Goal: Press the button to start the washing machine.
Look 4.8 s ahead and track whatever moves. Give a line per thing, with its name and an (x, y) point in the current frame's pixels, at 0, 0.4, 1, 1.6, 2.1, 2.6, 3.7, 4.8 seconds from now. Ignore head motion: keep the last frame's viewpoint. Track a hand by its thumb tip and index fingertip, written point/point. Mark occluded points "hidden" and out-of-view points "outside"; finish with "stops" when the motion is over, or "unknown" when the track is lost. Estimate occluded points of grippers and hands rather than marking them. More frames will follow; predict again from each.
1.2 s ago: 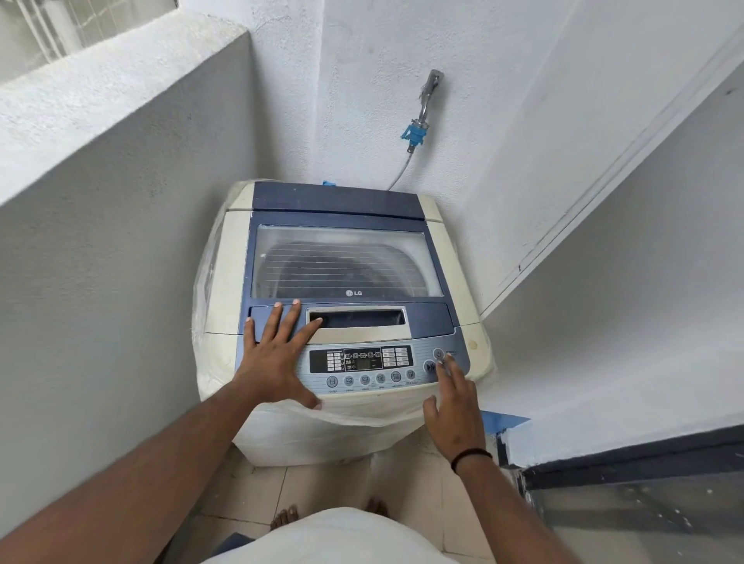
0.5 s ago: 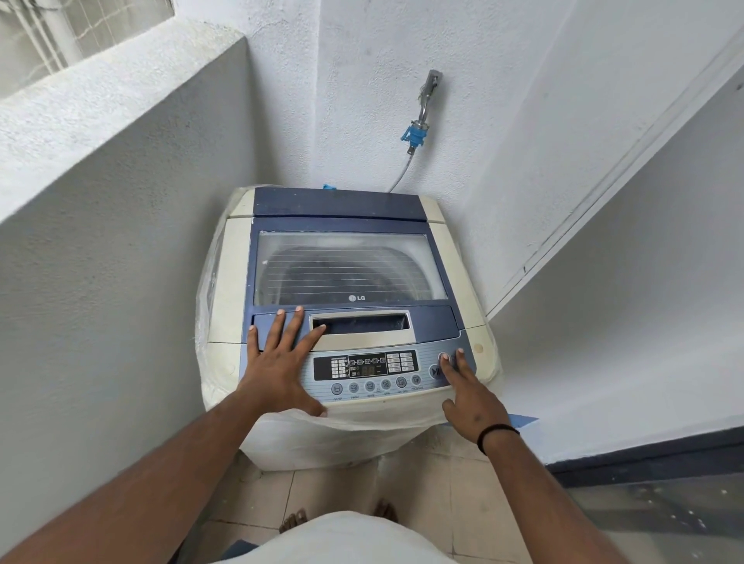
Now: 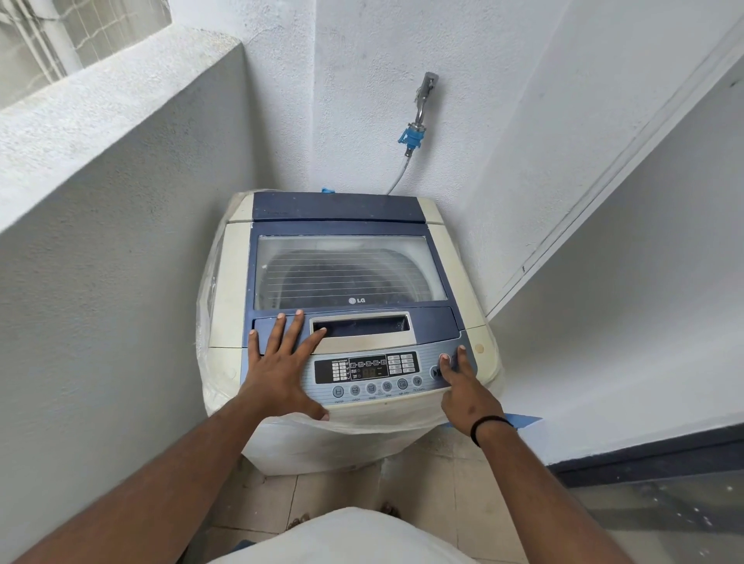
right hand: (454, 397)/(442, 354) (439, 410)/(448, 357) (422, 411)/(451, 358) (421, 411)/(451, 357) (391, 413)/(408, 372) (347, 442)/(355, 388) (353, 442)/(360, 385) (349, 445)/(348, 412)

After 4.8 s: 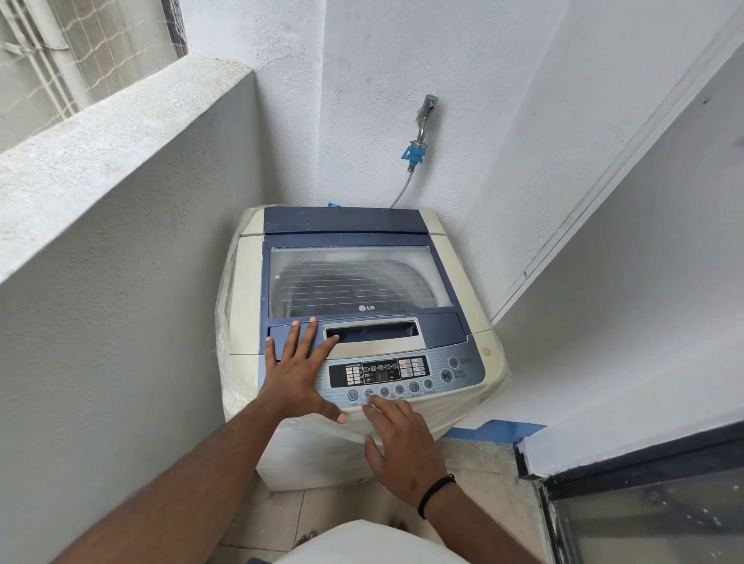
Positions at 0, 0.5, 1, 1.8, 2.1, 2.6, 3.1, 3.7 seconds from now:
right hand: (366, 444)/(363, 413) (363, 443)/(364, 395) (372, 431)/(364, 394) (439, 416)/(457, 373) (438, 420)/(453, 373) (447, 412)/(453, 372) (439, 428)/(456, 377) (439, 430)/(455, 378)

